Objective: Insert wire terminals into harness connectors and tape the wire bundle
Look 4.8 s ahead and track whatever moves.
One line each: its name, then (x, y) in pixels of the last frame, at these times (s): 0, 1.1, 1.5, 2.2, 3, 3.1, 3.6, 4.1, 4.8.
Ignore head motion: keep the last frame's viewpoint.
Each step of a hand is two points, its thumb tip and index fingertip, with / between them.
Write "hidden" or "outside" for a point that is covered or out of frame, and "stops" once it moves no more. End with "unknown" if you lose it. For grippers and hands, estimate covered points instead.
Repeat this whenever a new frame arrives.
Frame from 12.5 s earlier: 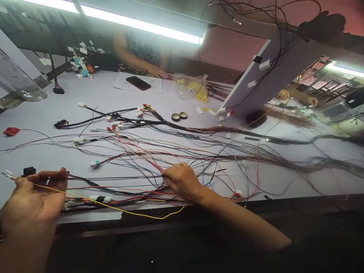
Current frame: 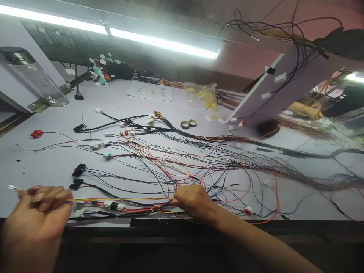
bunch of yellow, red and blue wires with terminals: (114, 200) (120, 209) (124, 211) (137, 175) (132, 179) (135, 180) (133, 180) (131, 174) (125, 184)
black connector on taped harness branch: (80, 128) (80, 128) (80, 128) (80, 128) (80, 128) (80, 128) (73, 131) (72, 95) (98, 153)
left hand: (27, 187)/(34, 194) (75, 179)/(80, 177) (87, 178)/(95, 181) (120, 153)/(129, 158) (120, 152)/(131, 156) (121, 152)/(132, 156) (120, 151)/(130, 156) (118, 151)/(129, 157) (85, 150)/(94, 158)
right hand: (172, 203)/(179, 204) (155, 161)/(157, 157) (144, 169)/(145, 167) (158, 134)/(157, 131) (144, 154)/(144, 156) (144, 154)/(145, 156) (123, 122)/(120, 118) (123, 104)/(126, 107) (137, 128)/(139, 127)

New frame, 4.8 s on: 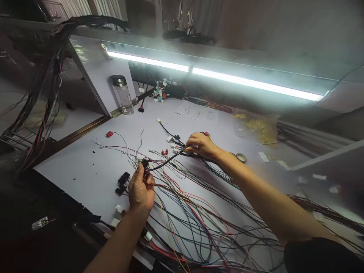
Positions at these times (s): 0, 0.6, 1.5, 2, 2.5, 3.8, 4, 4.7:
bunch of yellow, red and blue wires with terminals: (163, 212) (168, 218) stops
black connector on taped harness branch: (145, 163) (155, 167) stops
left hand: (141, 163)/(143, 171) (154, 166)/(156, 168) (151, 166)/(156, 161) (153, 165)/(157, 160) (154, 167)/(157, 162) stops
right hand: (184, 150)/(185, 148) (162, 172)/(166, 170) stops

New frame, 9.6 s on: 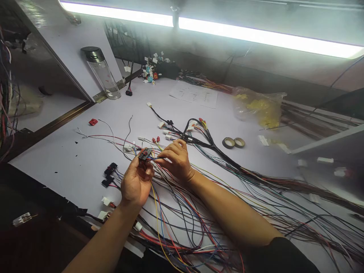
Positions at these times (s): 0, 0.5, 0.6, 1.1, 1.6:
bunch of yellow, red and blue wires with terminals: (159, 210) (159, 210) (159, 210) (157, 211) (157, 218)
black connector on taped harness branch: (145, 155) (145, 155) (145, 155) (144, 143) (128, 137)
left hand: (139, 155)/(144, 152) (137, 156)/(143, 152) (136, 156)/(143, 151) (136, 157)/(138, 152) (132, 162)/(130, 156)
right hand: (153, 161)/(158, 158) (153, 160)/(159, 158) (154, 160)/(159, 158) (151, 146)/(156, 145) (153, 136)/(151, 130)

